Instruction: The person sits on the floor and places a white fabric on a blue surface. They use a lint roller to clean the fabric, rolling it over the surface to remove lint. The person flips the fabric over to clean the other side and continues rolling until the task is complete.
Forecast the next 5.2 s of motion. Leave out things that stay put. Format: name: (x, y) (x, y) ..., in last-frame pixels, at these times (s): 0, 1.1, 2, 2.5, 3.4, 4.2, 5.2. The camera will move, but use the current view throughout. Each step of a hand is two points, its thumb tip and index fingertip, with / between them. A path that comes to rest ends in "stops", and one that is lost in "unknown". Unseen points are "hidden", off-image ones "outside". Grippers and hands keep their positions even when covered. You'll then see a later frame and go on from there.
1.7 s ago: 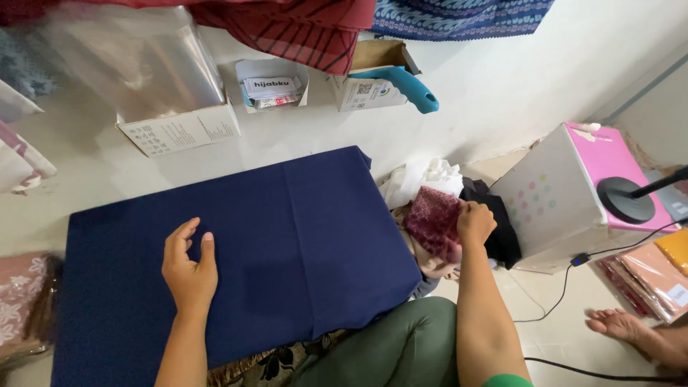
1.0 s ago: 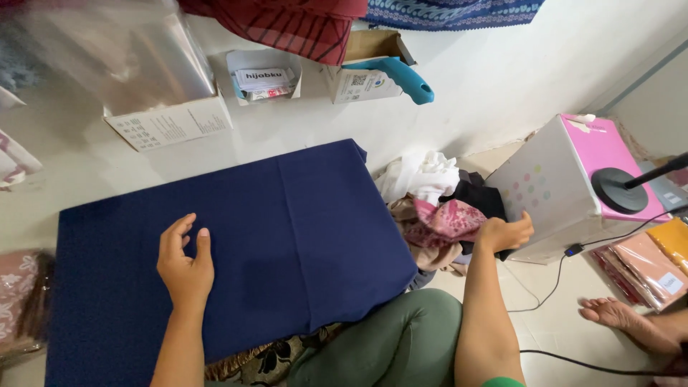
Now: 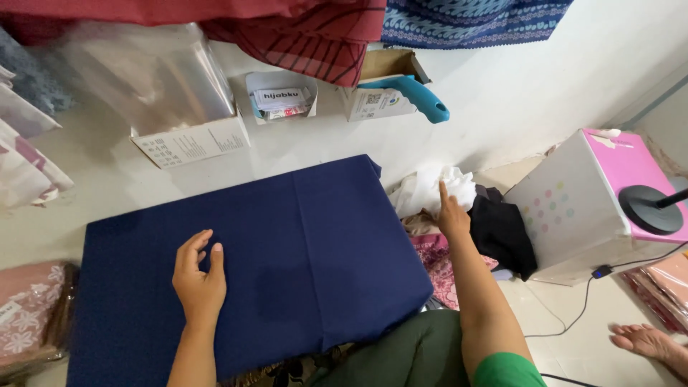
white fabric scarf: (433, 189) (483, 127) (247, 285) (249, 306) outside (302, 331) (271, 308)
left hand: (217, 249)/(210, 234) (391, 296)/(354, 220) outside (12, 330)/(30, 307) (105, 266)/(131, 241) (246, 345)/(233, 312) (137, 267)/(131, 294)
right hand: (442, 213)/(441, 182) (547, 124)/(570, 102) (447, 187)/(439, 172) (340, 275)/(336, 221) (229, 344)/(213, 281) (365, 210)/(372, 197) (350, 222)/(350, 208)

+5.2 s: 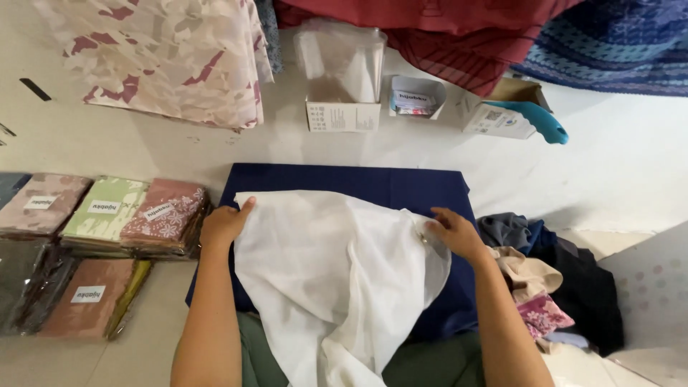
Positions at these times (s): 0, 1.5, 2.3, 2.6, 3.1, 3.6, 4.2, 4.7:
white fabric scarf: (339, 274) (333, 267) (338, 249) (335, 250) (329, 253) (326, 256) (334, 253) (336, 254)
left hand: (254, 200)/(239, 222) (214, 202)/(210, 213) (228, 184)/(224, 187) (226, 185)/(220, 189) (222, 188)/(219, 188) (219, 188)/(216, 189) (251, 190)/(237, 197) (238, 191)/(233, 194)
right hand: (430, 225)/(433, 214) (434, 235)/(440, 238) (462, 185)/(471, 178) (477, 175)/(481, 171) (397, 303)/(390, 276) (430, 209)/(429, 211) (435, 208)/(448, 204) (469, 193)/(464, 201)

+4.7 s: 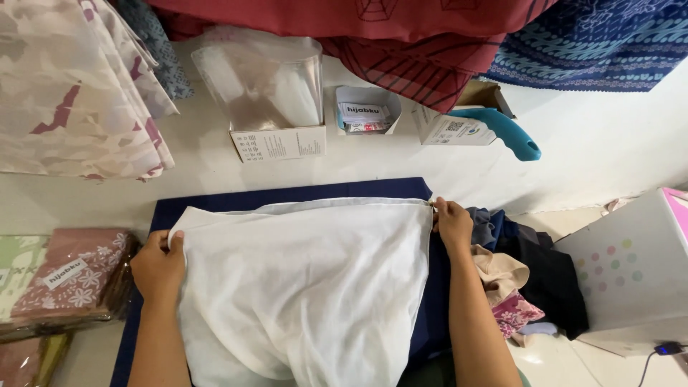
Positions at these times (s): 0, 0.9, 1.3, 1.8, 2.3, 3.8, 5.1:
white fabric scarf: (306, 290) (304, 291) (308, 290) (313, 286) (310, 296) (310, 262) (320, 266)
left hand: (178, 236)/(174, 240) (177, 237)/(173, 241) (181, 234)/(175, 235) (183, 216)/(181, 219) (79, 257)/(87, 241) (117, 192)/(106, 195) (168, 189)/(152, 194)
right hand: (439, 201)/(434, 208) (427, 210)/(424, 201) (430, 204)/(431, 197) (441, 203)/(439, 197) (525, 208)/(545, 194) (483, 169)/(488, 153) (426, 175)/(438, 171)

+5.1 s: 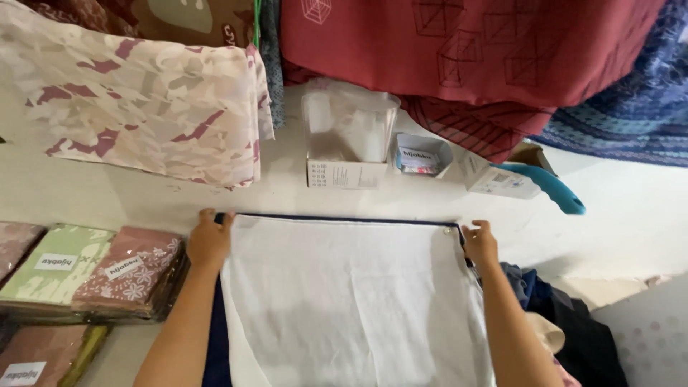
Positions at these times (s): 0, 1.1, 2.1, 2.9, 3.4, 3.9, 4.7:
white fabric scarf: (355, 304) (354, 340) (347, 328) (355, 337) (346, 331) (343, 324) (343, 324)
blue lint roller: (541, 180) (541, 180) (541, 180) (541, 180) (522, 154) (295, 343) (324, 357)
left hand: (229, 214)/(213, 216) (223, 362)/(217, 353) (188, 352)/(193, 353) (193, 363)/(180, 346) (203, 315)/(199, 325) (203, 322)/(197, 302) (205, 309)/(201, 292)
right hand: (463, 228)/(474, 225) (490, 354)/(489, 369) (501, 360)/(504, 343) (531, 335)/(537, 319) (543, 161)/(547, 162) (332, 366)/(321, 340) outside/(348, 370)

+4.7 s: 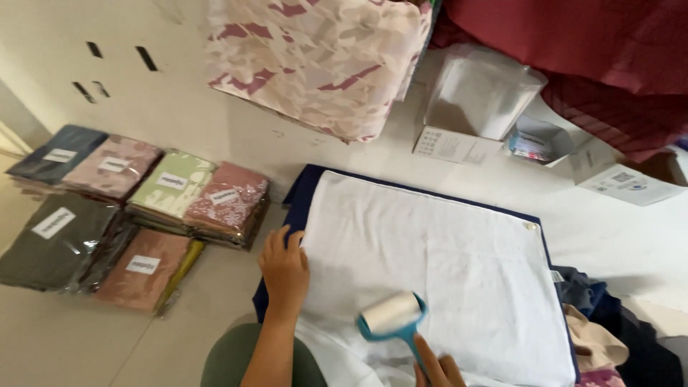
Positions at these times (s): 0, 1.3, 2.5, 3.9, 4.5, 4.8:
blue lint roller: (396, 321) (423, 227) (465, 219) (553, 379) (548, 269) (573, 374)
left hand: (303, 252)/(304, 236) (340, 258)/(335, 238) (341, 260)/(336, 239) (338, 258)/(332, 236) (336, 258)/(329, 236) (340, 259)/(334, 240)
right hand: (413, 366)/(415, 339) (422, 257)/(431, 237) (466, 243)/(473, 228) outside (550, 297)/(562, 278) outside

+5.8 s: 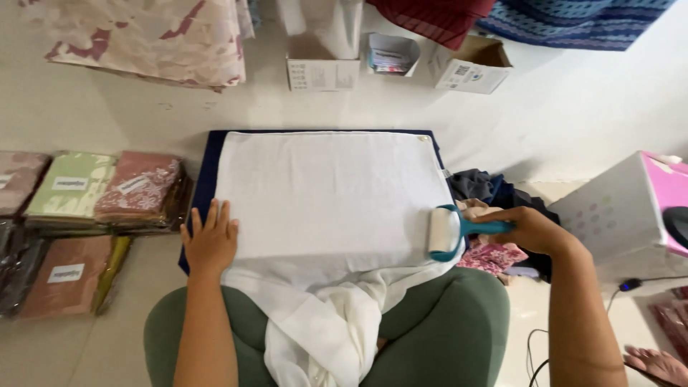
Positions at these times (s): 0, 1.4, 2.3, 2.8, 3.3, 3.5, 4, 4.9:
white fabric scarf: (331, 226) (331, 226) (340, 242) (336, 249) (339, 250) (342, 249) (338, 252) (345, 194)
blue lint roller: (453, 231) (505, 66) stops
left hand: (236, 223)/(224, 203) (221, 244)/(209, 264) (193, 236)/(200, 239) (203, 259)/(192, 256) (213, 285)/(212, 260) (193, 260)/(193, 223) (190, 293)/(196, 283) (207, 133)/(204, 109)
right hand: (500, 245)/(478, 221) (487, 225)/(481, 242) (481, 242)/(479, 240) (455, 254)/(474, 240) (465, 267)/(468, 244) (491, 254)/(493, 218) (482, 279)/(475, 275) (460, 129)/(457, 103)

